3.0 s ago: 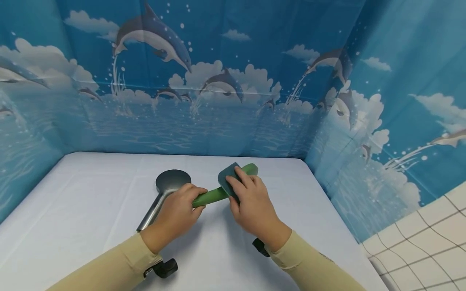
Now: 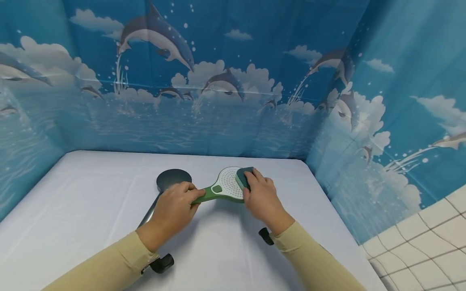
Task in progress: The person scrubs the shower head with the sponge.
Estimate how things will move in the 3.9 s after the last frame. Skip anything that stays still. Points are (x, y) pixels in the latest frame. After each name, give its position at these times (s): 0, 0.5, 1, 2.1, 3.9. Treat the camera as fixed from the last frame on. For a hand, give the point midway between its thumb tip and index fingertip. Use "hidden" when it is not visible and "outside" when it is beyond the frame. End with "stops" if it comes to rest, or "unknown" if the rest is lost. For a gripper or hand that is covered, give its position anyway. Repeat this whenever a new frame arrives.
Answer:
green shower head: (218, 189) (222, 194) (221, 196) (210, 198) (218, 187)
teal sponge: (244, 177) (252, 174) (254, 176) (222, 190) (234, 186)
right hand: (247, 182) (254, 177) (255, 179) (231, 197) (245, 191)

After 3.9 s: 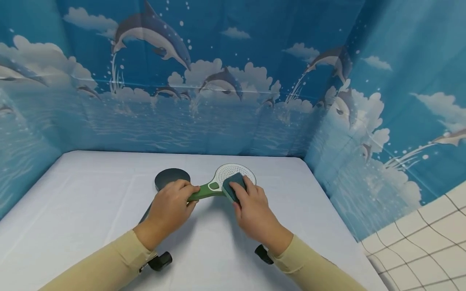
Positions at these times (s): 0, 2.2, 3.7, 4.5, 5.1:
green shower head: (216, 187) (218, 190) (220, 196) stops
teal sponge: (233, 185) (240, 180) (244, 179) (250, 180) (243, 181)
left hand: (205, 195) (209, 200) stops
right hand: (244, 190) (254, 183) (244, 184) (253, 183) (247, 186)

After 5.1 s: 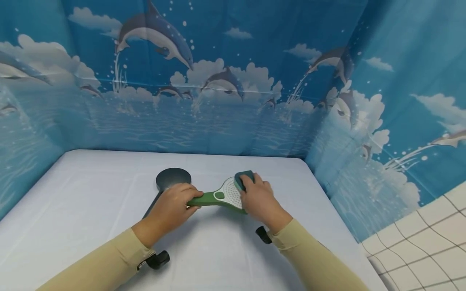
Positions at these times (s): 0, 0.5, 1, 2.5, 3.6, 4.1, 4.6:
green shower head: (220, 196) (217, 195) (217, 195) (212, 198) (211, 205) stops
left hand: (209, 201) (206, 201) (204, 201) (201, 204) (197, 217) (195, 221) (175, 200)
right hand: (247, 184) (252, 186) (247, 191) (257, 181) (252, 182) (249, 183) unknown

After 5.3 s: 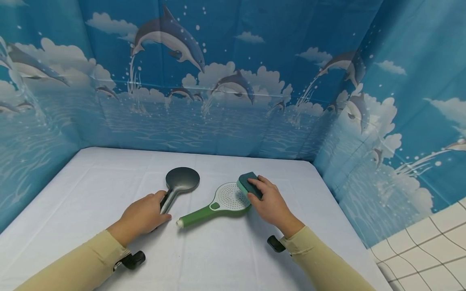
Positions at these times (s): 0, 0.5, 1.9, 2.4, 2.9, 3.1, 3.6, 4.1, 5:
gray metallic shower head: (173, 192) (172, 192) (198, 177) (210, 176) (215, 177) (216, 178) (222, 175) (213, 184) (219, 178)
teal sponge: hidden (248, 185) (245, 177) (245, 173) (237, 174) (235, 176) (211, 193) (229, 178) (250, 167)
left hand: (174, 205) (171, 202) (194, 190) (207, 190) (213, 191) (215, 191) (214, 197) (216, 194) (212, 193)

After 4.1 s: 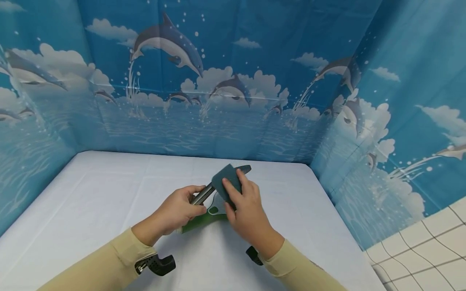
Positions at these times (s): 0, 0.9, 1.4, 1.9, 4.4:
gray metallic shower head: (210, 188) (217, 182) (216, 182) (214, 184) (228, 179)
teal sponge: (226, 182) (247, 171) (251, 172) (257, 172) (219, 189)
right hand: (232, 191) (247, 180) (252, 177) (259, 175) (231, 193)

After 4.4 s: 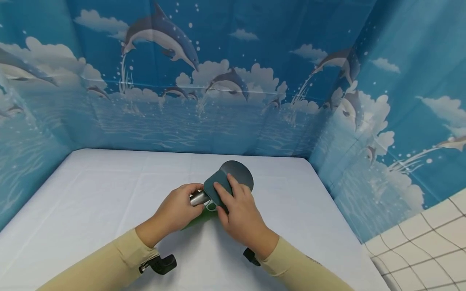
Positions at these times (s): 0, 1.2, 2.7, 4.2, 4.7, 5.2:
gray metallic shower head: (226, 175) (220, 190) (221, 187) (216, 188) (213, 189) (214, 186)
teal sponge: (217, 186) (247, 171) (238, 174) (230, 176) stops
right hand: (229, 190) (249, 174) (240, 181) stops

